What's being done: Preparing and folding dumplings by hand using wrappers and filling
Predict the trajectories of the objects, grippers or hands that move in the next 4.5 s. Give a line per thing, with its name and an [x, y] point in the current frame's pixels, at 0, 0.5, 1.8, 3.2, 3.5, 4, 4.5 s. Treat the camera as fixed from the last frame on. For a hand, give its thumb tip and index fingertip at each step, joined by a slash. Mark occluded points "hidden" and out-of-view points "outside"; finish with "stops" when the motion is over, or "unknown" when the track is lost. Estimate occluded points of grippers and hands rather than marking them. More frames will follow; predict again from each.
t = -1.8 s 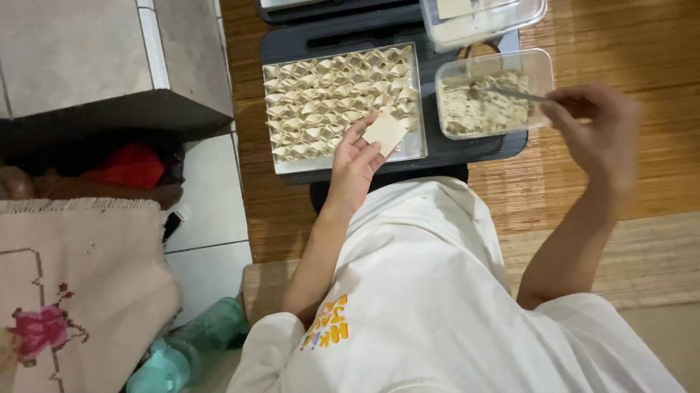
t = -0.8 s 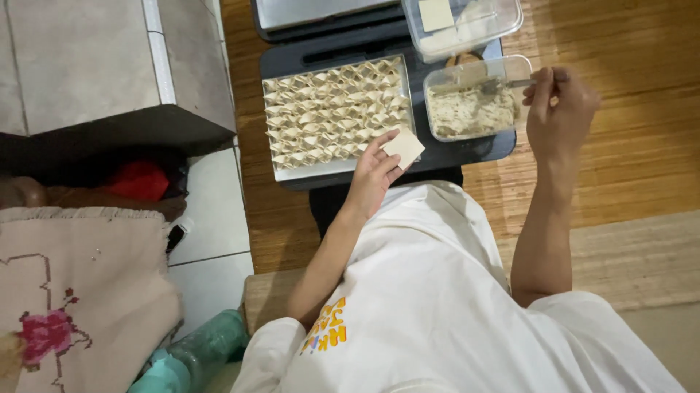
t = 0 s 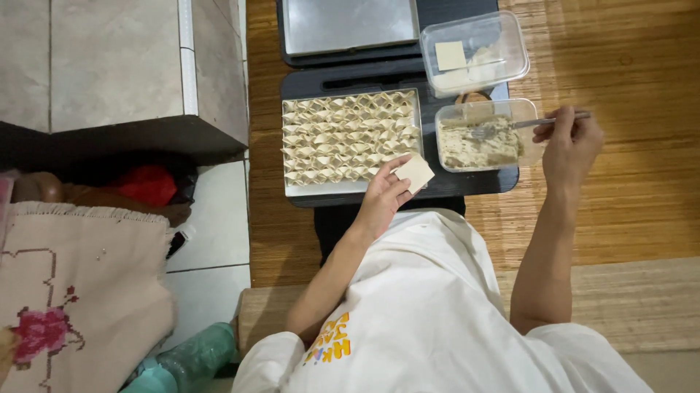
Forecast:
square dumpling wrapper: [415, 172] [411, 169] [387, 142] [386, 130] [373, 125] [372, 125] [373, 131]
metal fork: [527, 123] [523, 124] [553, 118] [447, 128] [466, 119] [449, 121] [530, 115]
left hand: [408, 180]/[409, 158] [407, 177]/[406, 153] [379, 152]/[377, 125] [378, 145]/[374, 110] [366, 138]/[357, 108] [365, 141]/[353, 108] [371, 154]/[357, 114]
right hand: [567, 105]/[547, 119] [554, 104]/[534, 120] [606, 107]/[580, 119] [493, 124]/[488, 127] [520, 118]/[510, 123] [506, 120]/[495, 123] [581, 109]/[570, 116]

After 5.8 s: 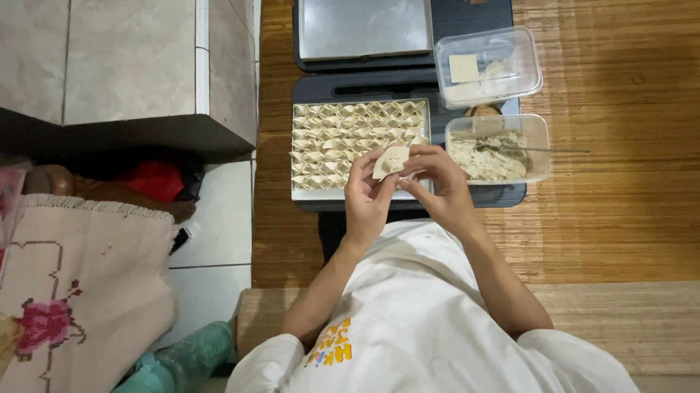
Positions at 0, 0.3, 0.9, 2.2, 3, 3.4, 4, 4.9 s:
square dumpling wrapper: [390, 162] [393, 161] [396, 157] [402, 160] [406, 158] [403, 159] stops
left hand: [397, 176]/[381, 152] [398, 174]/[382, 152] [398, 170]/[386, 145] [399, 166]/[399, 148] [403, 166]/[404, 152] [403, 166]/[403, 150] [403, 166]/[405, 150] [402, 165]/[399, 152]
right hand: [401, 180]/[405, 166] [400, 173]/[402, 163] [414, 162]/[416, 155] [409, 162]/[414, 154] [413, 161]/[416, 151] [414, 160]/[416, 152] [414, 159]/[417, 152] [409, 165]/[415, 154]

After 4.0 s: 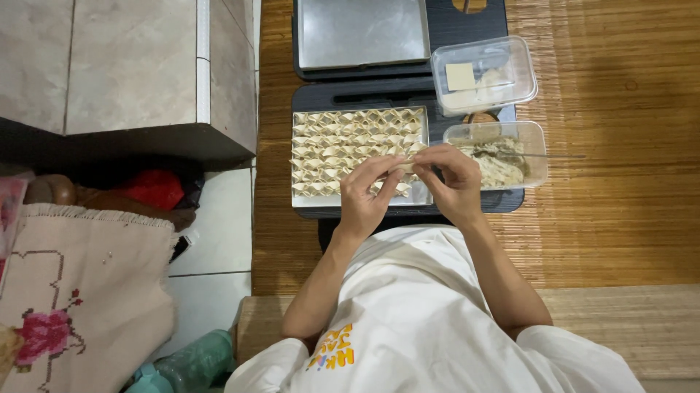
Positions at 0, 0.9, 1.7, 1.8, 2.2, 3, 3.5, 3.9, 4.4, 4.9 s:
square dumpling wrapper: [401, 165] [398, 166] [396, 167] [396, 167] [394, 166] [401, 178] [398, 173] [395, 159] [396, 149] [394, 153]
left hand: [402, 171]/[404, 156] [401, 171]/[399, 158] [401, 172]/[397, 156] [401, 172]/[397, 156] [399, 170]/[395, 158] [396, 175]/[400, 169] [388, 167]/[391, 166] [379, 161]/[382, 161] [379, 152]/[383, 149] [375, 150]/[381, 149]
right hand: [413, 164]/[416, 158] [408, 170]/[413, 160] [406, 169]/[411, 165] [406, 169]/[410, 166] [403, 170]/[407, 165] [408, 175]/[410, 175] [414, 173]/[416, 172] [407, 165]/[411, 151] [399, 152]/[408, 139] [411, 147]/[416, 142]

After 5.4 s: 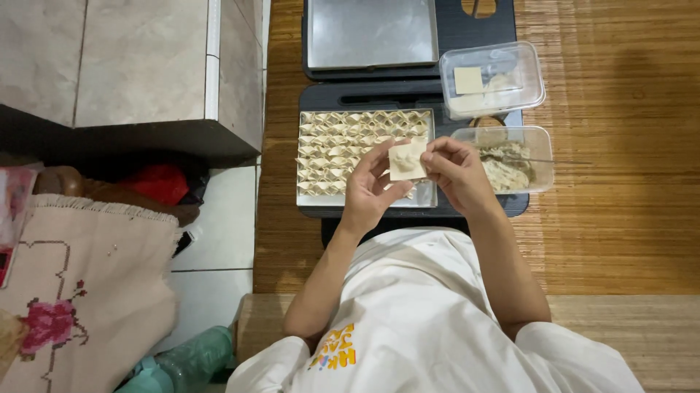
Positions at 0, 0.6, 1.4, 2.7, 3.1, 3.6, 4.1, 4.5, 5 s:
left hand: [416, 187]/[394, 140] [418, 188]/[398, 144] [419, 187]/[401, 143] [408, 171]/[391, 145] [411, 173]/[400, 149] [408, 168]/[409, 157] stops
right hand: [423, 155]/[425, 151] [422, 158]/[423, 155] [421, 160]/[422, 156] [410, 171]/[418, 159] [410, 170]/[418, 161] [413, 165]/[421, 160] stops

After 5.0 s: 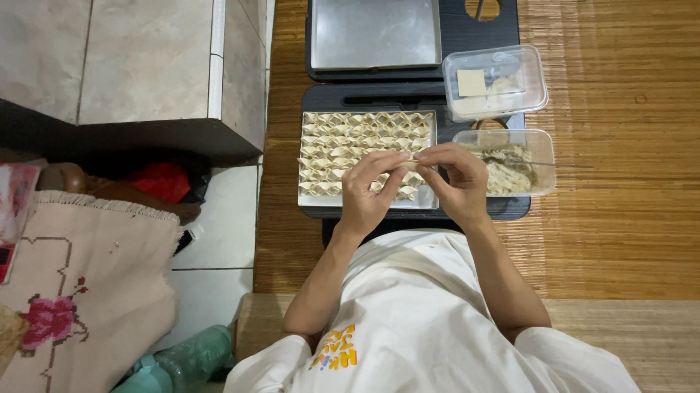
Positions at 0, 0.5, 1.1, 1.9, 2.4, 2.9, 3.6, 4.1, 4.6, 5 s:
right hand: [416, 166]/[422, 161] [419, 164]/[424, 160] [420, 164]/[423, 160] [417, 167]/[425, 161] [423, 162]/[439, 155] [426, 171]/[445, 170] [414, 179]/[430, 173] [419, 171]/[428, 155] [412, 186]/[417, 182] [420, 169]/[420, 175]

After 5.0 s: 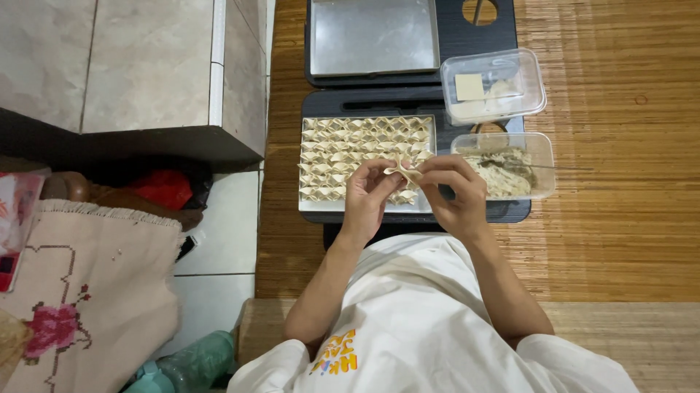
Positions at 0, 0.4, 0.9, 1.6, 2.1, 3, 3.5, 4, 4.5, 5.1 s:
right hand: [417, 173]/[417, 179] [411, 175]/[413, 171] [418, 178]/[422, 166] [421, 185]/[421, 171] [429, 171]/[432, 153] [413, 177]/[420, 162] [415, 173]/[421, 163] [415, 177]/[421, 168] [410, 180]/[421, 166] [414, 177]/[415, 170]

